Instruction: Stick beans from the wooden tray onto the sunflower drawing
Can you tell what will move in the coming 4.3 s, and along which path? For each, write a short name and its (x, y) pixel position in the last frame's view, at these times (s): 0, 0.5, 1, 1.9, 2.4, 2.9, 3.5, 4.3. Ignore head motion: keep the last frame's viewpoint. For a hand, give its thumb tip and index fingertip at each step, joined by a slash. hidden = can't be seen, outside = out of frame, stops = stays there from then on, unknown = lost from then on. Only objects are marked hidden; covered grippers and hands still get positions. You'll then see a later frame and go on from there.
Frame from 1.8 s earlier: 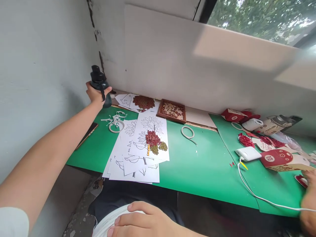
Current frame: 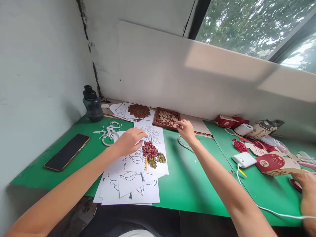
left hand: (141, 140)/(147, 140) (151, 147)/(153, 148) (149, 145)/(153, 145) (155, 132)/(159, 122) (161, 147)/(166, 134) (143, 138)/(145, 124) (147, 142)/(145, 140) (142, 136)/(141, 138)
right hand: (179, 127)/(175, 125) (177, 125)/(174, 125) (175, 123)/(173, 124) (162, 123)/(160, 123) (161, 132)/(160, 132) (162, 139)/(161, 141) stops

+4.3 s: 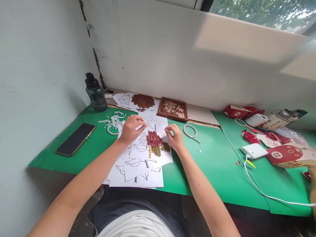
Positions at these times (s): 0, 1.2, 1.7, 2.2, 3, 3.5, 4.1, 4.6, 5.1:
left hand: (146, 124)/(145, 126) (149, 130)/(147, 131) (149, 131)/(148, 132) (149, 135)/(149, 136) (151, 139)/(153, 138) stops
right hand: (166, 129)/(165, 131) (161, 135)/(160, 137) (161, 136)/(160, 138) (162, 135)/(161, 137) (158, 135)/(158, 128) (157, 136)/(155, 130) (158, 137)/(155, 137) (157, 137)/(154, 139) (158, 137)/(154, 140)

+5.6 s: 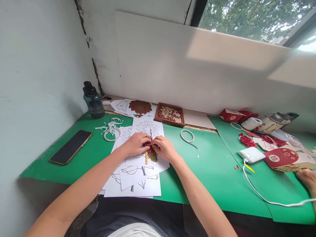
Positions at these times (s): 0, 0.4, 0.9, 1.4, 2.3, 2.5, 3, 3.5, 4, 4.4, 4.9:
right hand: (154, 144)/(150, 146) (155, 143)/(151, 144) (179, 120)/(176, 117) (183, 120)/(180, 118) (171, 119)/(171, 121) (161, 132)/(162, 138) (156, 140)/(156, 141) stops

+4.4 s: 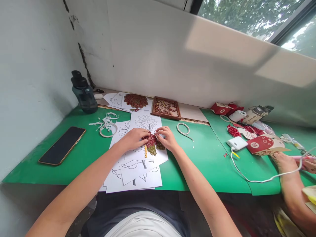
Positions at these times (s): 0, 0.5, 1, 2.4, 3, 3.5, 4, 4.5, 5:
left hand: (148, 140)/(151, 139) (151, 144)/(155, 137) (153, 146)/(157, 141) (143, 136)/(147, 137) (142, 137)/(147, 139) (144, 137)/(149, 137) (150, 143)/(151, 140) (149, 139)/(150, 132) (141, 129)/(139, 116)
right hand: (157, 135)/(154, 137) (157, 134)/(154, 136) (164, 130)/(160, 130) (158, 141)/(150, 138) (158, 139)/(151, 136) (157, 138)/(150, 138) (154, 138)/(149, 138) (160, 132)/(157, 127) (159, 132)/(160, 123)

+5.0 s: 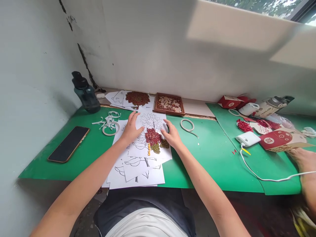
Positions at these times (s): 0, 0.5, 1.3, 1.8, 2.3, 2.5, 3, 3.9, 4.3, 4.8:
sunflower drawing with red and green beans: (152, 136) (152, 133) (153, 128) (152, 126) (155, 124) (159, 120) (153, 121) (149, 119) (146, 116) (146, 117)
left hand: (143, 126)/(140, 114) (146, 124)/(145, 122) (147, 124)/(146, 122) (145, 124)/(144, 121) (137, 116)/(144, 120) (135, 113)/(146, 119) (143, 119)/(151, 119) (141, 120)/(150, 120) stops
right hand: (161, 130)/(162, 119) (167, 124)/(172, 116) (169, 121)/(169, 118) (162, 133)/(158, 126) (163, 130)/(160, 124) (168, 125)/(163, 120) (165, 134)/(161, 123) (164, 128)/(159, 118) (161, 129)/(158, 125) (160, 130)/(158, 128)

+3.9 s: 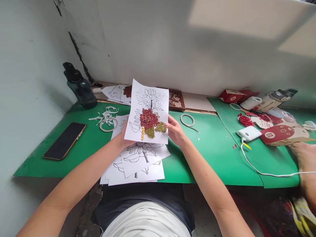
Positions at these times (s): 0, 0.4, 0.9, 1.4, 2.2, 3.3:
sunflower drawing with red and green beans: (148, 114) (145, 111) (145, 112) (147, 112) (149, 115) (149, 123)
left hand: (139, 115)/(149, 115) (138, 114)/(147, 112) (138, 114)/(148, 114) (136, 114)/(146, 115) (131, 108)/(147, 110) (154, 135)/(157, 132)
right hand: (164, 123)/(159, 113) (161, 124)/(157, 120) (159, 125)/(157, 123) (160, 125)/(159, 124) (160, 126)/(159, 125) (163, 124)/(163, 119)

